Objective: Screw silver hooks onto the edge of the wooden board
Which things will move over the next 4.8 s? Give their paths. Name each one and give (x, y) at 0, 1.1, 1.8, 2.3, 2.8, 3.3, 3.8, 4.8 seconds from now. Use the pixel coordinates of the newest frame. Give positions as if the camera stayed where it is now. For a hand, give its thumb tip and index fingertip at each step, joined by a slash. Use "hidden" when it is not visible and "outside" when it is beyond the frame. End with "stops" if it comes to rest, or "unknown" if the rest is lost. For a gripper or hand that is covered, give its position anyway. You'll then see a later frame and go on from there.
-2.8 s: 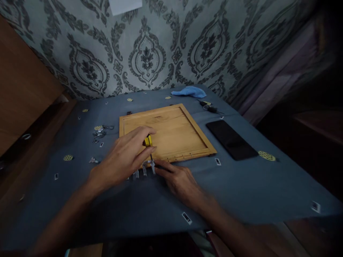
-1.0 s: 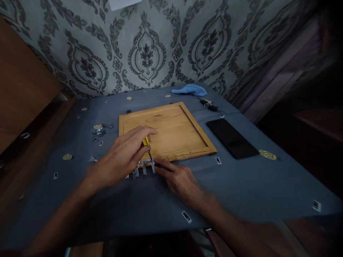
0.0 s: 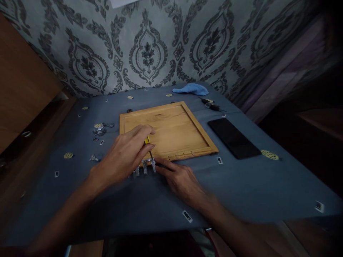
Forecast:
left hand: (151, 142)/(155, 136) (149, 144)/(157, 138) (150, 144)/(158, 135) (151, 144)/(160, 135) (151, 145)/(159, 135) (147, 146)/(158, 134) (144, 144)/(154, 133) (151, 145)/(159, 136)

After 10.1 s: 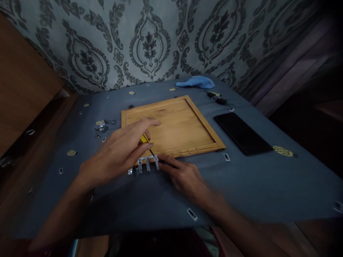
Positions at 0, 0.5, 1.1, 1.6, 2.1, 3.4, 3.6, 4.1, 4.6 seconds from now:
yellow and black screwdriver: (146, 141) (152, 143) (152, 143) (152, 143) (153, 144) (155, 141) (155, 141) (116, 158) (116, 160)
left hand: (149, 141)/(159, 125) (155, 145)/(165, 130) (157, 142)/(162, 129) (155, 143)/(164, 128) (154, 145)/(167, 133) (173, 113)/(167, 131) (176, 114)/(168, 131) (162, 168)/(155, 155) (158, 169)/(153, 159)

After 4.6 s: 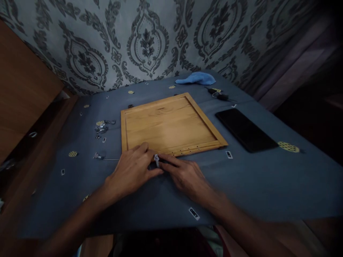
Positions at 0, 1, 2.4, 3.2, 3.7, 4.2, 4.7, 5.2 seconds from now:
yellow and black screwdriver: (116, 160) (130, 145) (150, 142) (150, 143) (153, 145) (155, 142) (156, 140) (143, 137)
left hand: (159, 168)/(153, 159) (157, 139)/(152, 142) (155, 115)/(155, 138) (153, 111)/(151, 135) (165, 125)/(162, 145) (171, 121)/(168, 132) (179, 119)/(171, 132) (156, 103)/(153, 123)

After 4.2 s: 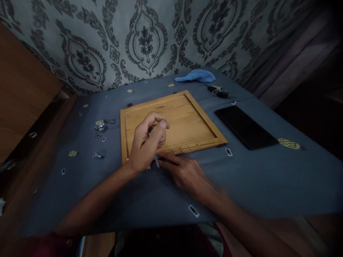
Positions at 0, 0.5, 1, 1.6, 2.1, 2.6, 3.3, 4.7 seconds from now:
yellow and black screwdriver: (153, 140) (154, 138) (141, 135) (147, 144) (151, 143) (153, 142) (146, 140) (147, 146)
left hand: (169, 119)/(166, 130) (177, 116)/(170, 129) (153, 101)/(151, 121) (155, 113)/(155, 131) (162, 120)/(163, 133) (172, 121)/(169, 127) (162, 117)/(161, 124) (150, 115)/(154, 140)

